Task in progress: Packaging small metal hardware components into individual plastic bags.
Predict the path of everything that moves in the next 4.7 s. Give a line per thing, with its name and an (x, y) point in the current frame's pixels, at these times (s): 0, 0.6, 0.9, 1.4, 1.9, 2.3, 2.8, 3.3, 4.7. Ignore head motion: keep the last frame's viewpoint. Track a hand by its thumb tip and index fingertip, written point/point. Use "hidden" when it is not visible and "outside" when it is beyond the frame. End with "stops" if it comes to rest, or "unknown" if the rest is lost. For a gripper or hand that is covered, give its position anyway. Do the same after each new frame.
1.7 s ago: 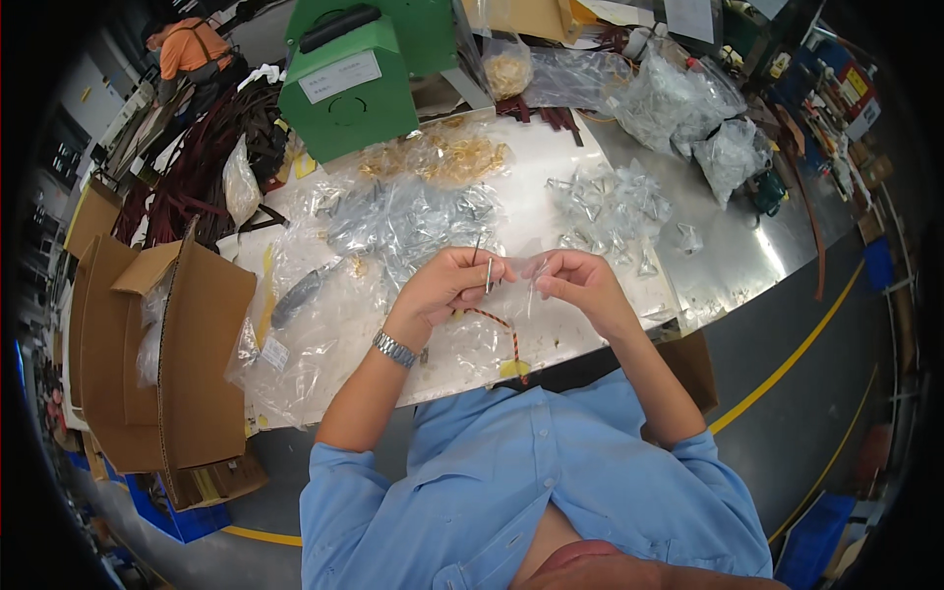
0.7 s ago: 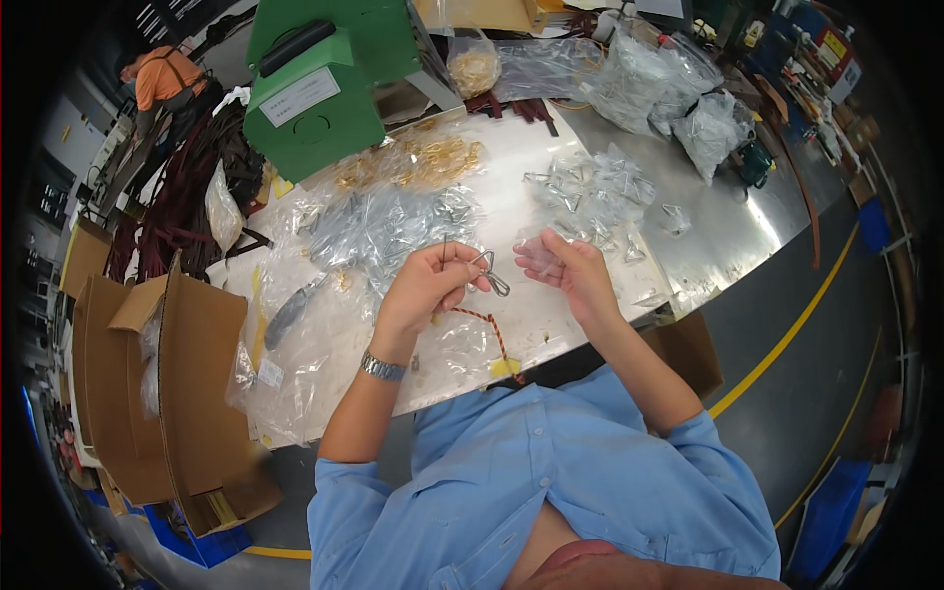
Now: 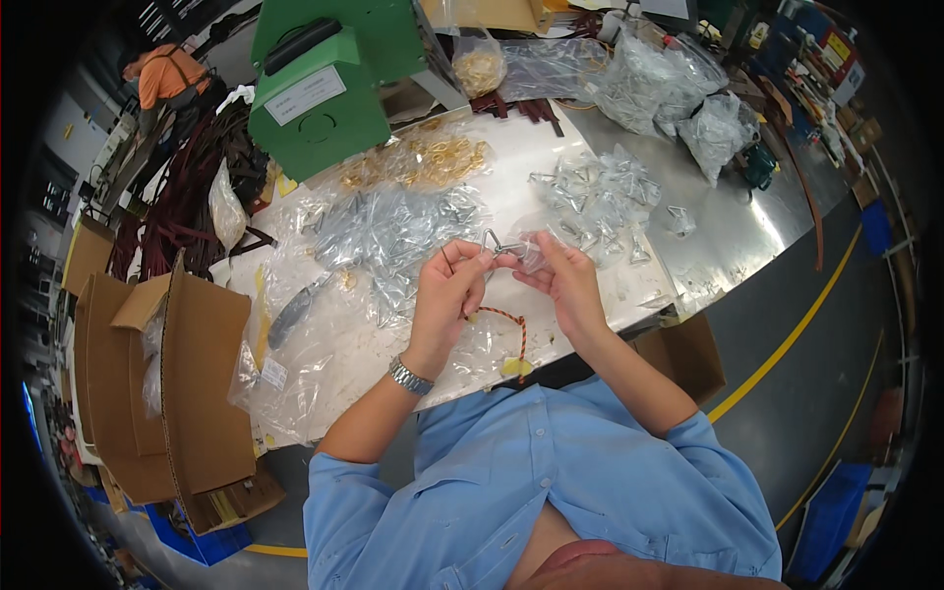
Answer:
thin metal tool with braided cord: (470, 308) (474, 312) (474, 313) (456, 307) (469, 321) (472, 287) (454, 299) (487, 338) (430, 299)
silver metal snap hook: (504, 248) (509, 244) (516, 256) (531, 248) (515, 318) (527, 319) (544, 302) (526, 307) hidden
small clear plastic bag: (528, 252) (530, 247) (525, 251) (534, 244) (509, 299) (512, 301) (527, 289) (522, 303) hidden
left hand: (484, 255)/(482, 257) (491, 258)/(494, 258) (499, 264)/(508, 266) (481, 257)/(490, 247) (505, 294)/(515, 280) (515, 294)/(514, 288) (469, 260)/(482, 244) (518, 309)/(541, 284) (426, 227)/(440, 224)
right hand: (545, 235)/(524, 242) (531, 246)/(518, 237) (530, 247)/(515, 242) (540, 240)/(520, 248) (518, 310)/(511, 329) (528, 298)/(504, 316) (545, 297)/(540, 318) (535, 303)/(536, 315) (491, 287)/(485, 278)

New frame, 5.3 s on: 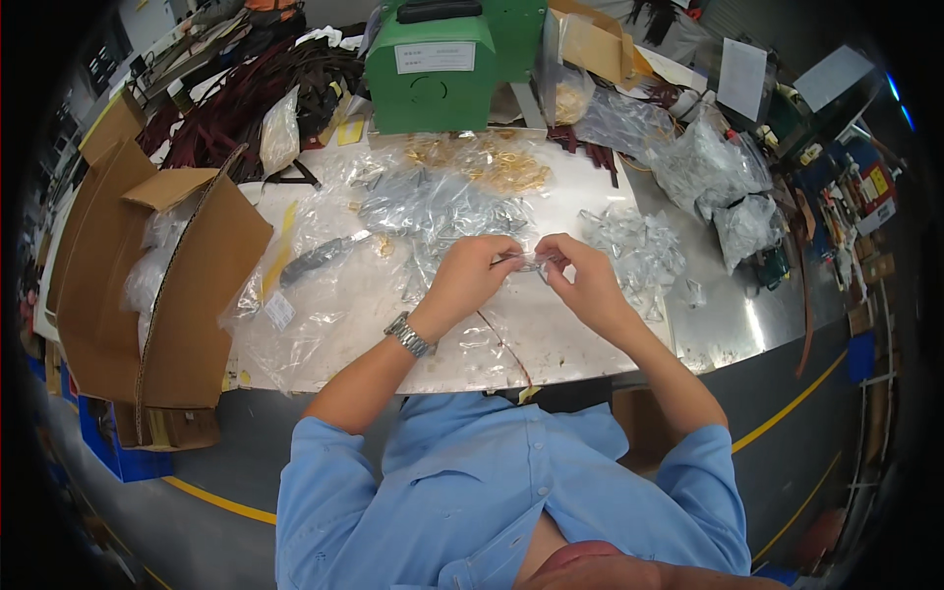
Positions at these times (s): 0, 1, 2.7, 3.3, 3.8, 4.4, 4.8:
thin metal tool with braided cord: (481, 313) (499, 328) (503, 317) (502, 323) (504, 327) (504, 324) (520, 335)
silver metal snap hook: (534, 263) (565, 284) (543, 290) (546, 288) (538, 326) (536, 306) (559, 333)
small clear plastic bag: (533, 260) (566, 282) (553, 282) (552, 287) (543, 303) (531, 293) (543, 319)
left hand: (521, 263)/(522, 247) (549, 297)/(554, 298) (537, 276)/(528, 283) (538, 277)/(538, 293) (539, 289)/(543, 296) (527, 284)/(535, 281) (535, 308)/(560, 291)
right hand: (548, 269)/(544, 251) (583, 263)/(581, 267) (575, 280)/(551, 274) (562, 282)/(541, 279) (548, 307)/(526, 314) (537, 317)/(538, 317) (561, 333)/(551, 348)

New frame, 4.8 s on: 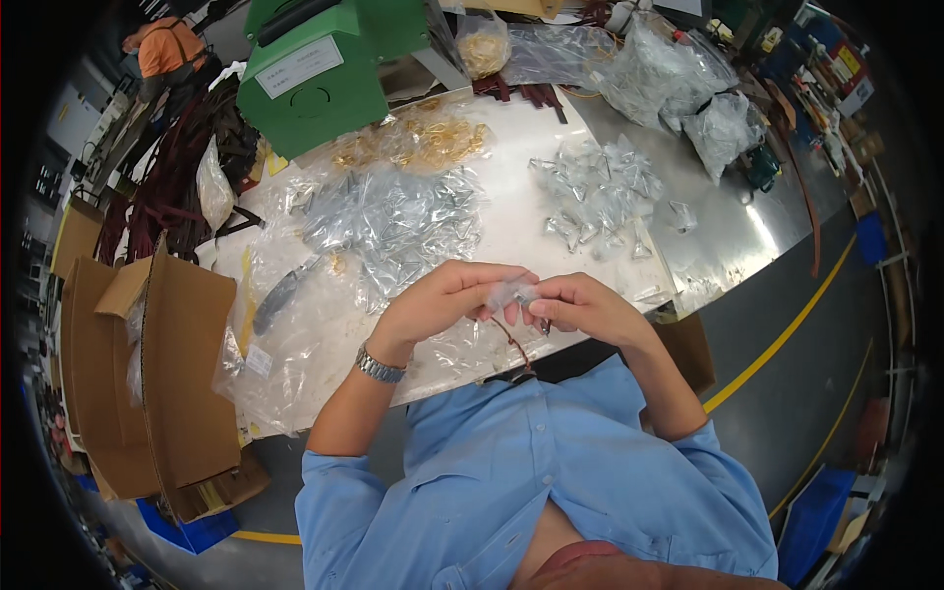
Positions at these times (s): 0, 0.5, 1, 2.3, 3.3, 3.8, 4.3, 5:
thin metal tool with braided cord: (491, 319) (497, 322) (470, 319) (400, 323) (426, 345) (466, 313) (456, 325) (446, 353)
silver metal snap hook: (533, 305) (529, 299) (533, 273) hidden hidden hidden hidden hidden
small clear plastic bag: (512, 295) (522, 289) (527, 253) hidden hidden hidden hidden hidden
silver metal snap hook: hidden hidden hidden hidden (504, 225) (530, 233) (526, 244) (500, 234)
small clear plastic bag: hidden hidden hidden hidden (509, 228) (526, 254) (524, 237) (533, 240)
left hand: (498, 287)/(523, 259) (511, 295)/(535, 279) (493, 268)/(512, 252) (413, 274)/(411, 250) (493, 236)/(492, 238) (514, 251)/(523, 261) (516, 251)/(524, 264) (491, 233)/(494, 233)
right hand: (534, 306)/(530, 323) (531, 293)/(524, 310) (540, 251)/(529, 263) (461, 258)/(463, 242) (525, 221)/(524, 223) (541, 213)/(530, 212) (546, 224)/(526, 234) (555, 222)/(526, 236)

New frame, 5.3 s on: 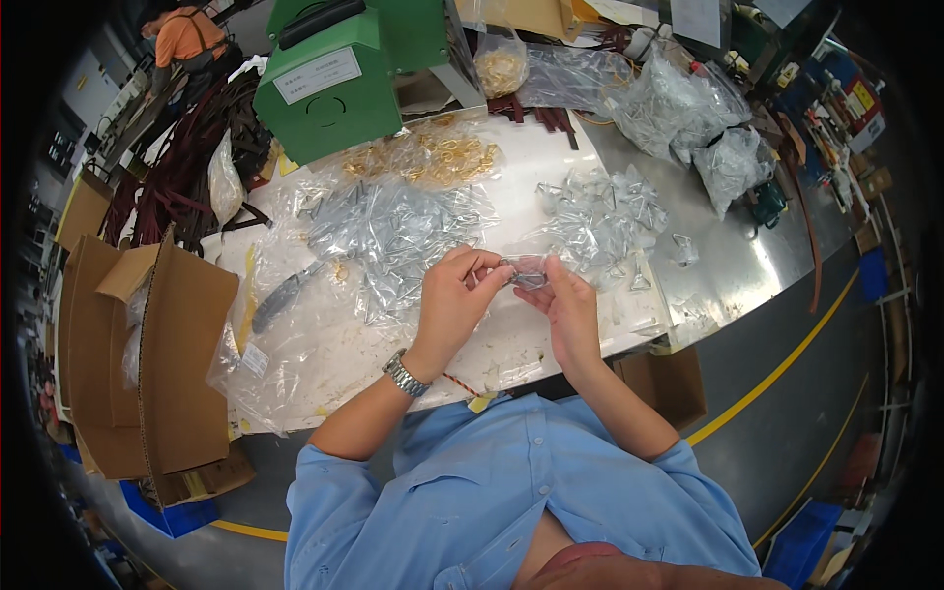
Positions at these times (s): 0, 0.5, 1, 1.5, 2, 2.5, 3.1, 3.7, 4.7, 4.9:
thin metal tool with braided cord: (447, 373) (440, 374) (457, 337) (461, 330) (470, 344) (457, 382) (444, 302) (433, 309) (462, 322) (480, 334)
silver metal snap hook: (522, 274) (516, 282) (521, 324) (515, 303) (549, 329) (533, 311) hidden hidden hidden hidden
small clear plastic bag: (529, 270) (519, 274) (514, 302) (509, 290) (532, 308) (532, 299) hidden hidden hidden hidden
silver metal snap hook: hidden hidden hidden hidden hidden hidden hidden (488, 230) (561, 239) (543, 254)
small clear plastic bag: hidden hidden hidden hidden hidden hidden hidden (484, 235) (548, 250) (533, 260)
left hand: (504, 267)/(501, 265) (505, 271)/(509, 280) (520, 301)/(523, 299) (500, 278)/(509, 267) (514, 314)/(530, 320) (520, 305)/(537, 288) (460, 237)/(474, 236) (458, 228)/(457, 213) (502, 259)/(510, 264) (526, 282)/(533, 280)
right hand: (557, 258)/(525, 261) (532, 269)/(513, 267) (525, 312)/(507, 324) (515, 312)/(514, 322) (549, 328)/(545, 345) (533, 312)/(522, 323) (511, 231)/(508, 199) (502, 247)/(502, 247) (548, 238)/(536, 248) (553, 242)/(537, 240)

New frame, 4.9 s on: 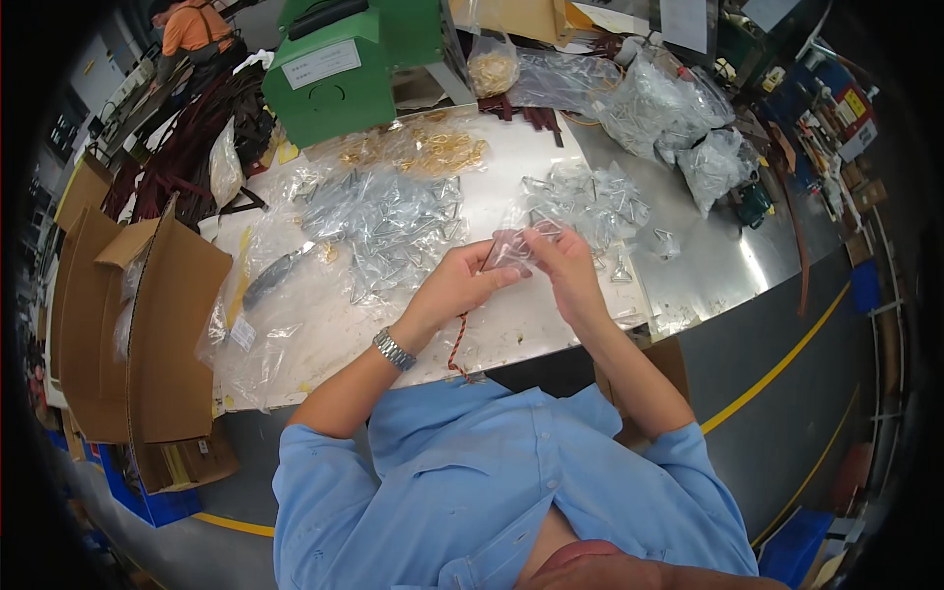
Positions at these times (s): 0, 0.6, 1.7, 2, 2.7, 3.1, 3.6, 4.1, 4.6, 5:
thin metal tool with braided cord: (463, 316) (465, 326) (449, 324) (453, 316) (460, 312) (459, 309) (458, 314) (458, 332) (462, 320) (445, 288)
silver metal snap hook: (527, 240) (513, 254) (497, 253) (501, 255) (508, 308) (510, 306) (529, 287) (512, 287) (510, 281) hidden
small clear plastic bag: (516, 246) (513, 251) (516, 250) (507, 259) (500, 283) (498, 289) (509, 276) (505, 287) (510, 273) hidden
left hand: (509, 267)/(516, 266) (509, 265)/(515, 279) (490, 259)/(486, 271) (492, 268)/(491, 284) (502, 283)/(504, 282) (495, 285)/(501, 279) (493, 282)/(517, 264) (501, 301)/(531, 273) (498, 274)/(514, 256) (458, 227)/(474, 222)
right hand: (536, 229)/(521, 227) (539, 234)/(516, 238) (534, 241)/(512, 241) (513, 255)/(493, 255) (517, 286)/(493, 301) (520, 293)/(512, 315) (536, 290)/(534, 311) (525, 292)/(524, 293) (516, 284)/(513, 274) (564, 214)/(557, 181)

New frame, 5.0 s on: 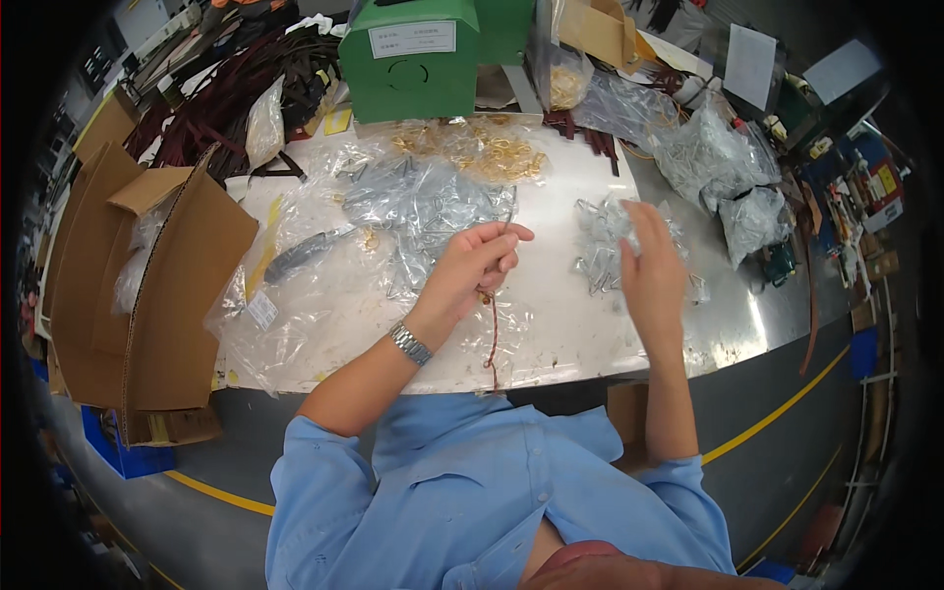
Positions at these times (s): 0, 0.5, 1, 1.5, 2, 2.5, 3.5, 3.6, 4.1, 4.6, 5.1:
thin metal tool with braided cord: (488, 298) (468, 279) (474, 298) (495, 326) (503, 329) (498, 326) (494, 320) (494, 318) (494, 318) (493, 318) (505, 332)
silver metal snap hook: hidden (496, 237) (549, 266) (569, 276) (566, 275) (562, 274) (545, 266) (544, 267) (546, 273) (545, 271) (550, 286)
small clear plastic bag: hidden (494, 240) (544, 253) (570, 274) (565, 282) (586, 274) (575, 280) (576, 283) (580, 281) (579, 279) (555, 280)
left hand: (513, 238)/(529, 236) (483, 213)/(497, 212) (524, 250)/(524, 252) (548, 288)/(554, 291) (552, 287)/(556, 296) (552, 288)/(554, 290) (534, 267)/(529, 273) (535, 270)/(529, 278) (536, 277)/(529, 291) (536, 274)/(531, 290) (545, 289)/(540, 311)
right hand: (619, 245)/(620, 211) (514, 264)/(510, 256) (565, 254)/(564, 257) (583, 254)/(581, 265) (588, 265)/(568, 267) (607, 265)/(580, 263) (594, 273)/(568, 269) (595, 275)/(569, 269) (602, 273)/(575, 269) (602, 276)/(576, 267) (569, 284)/(550, 281)

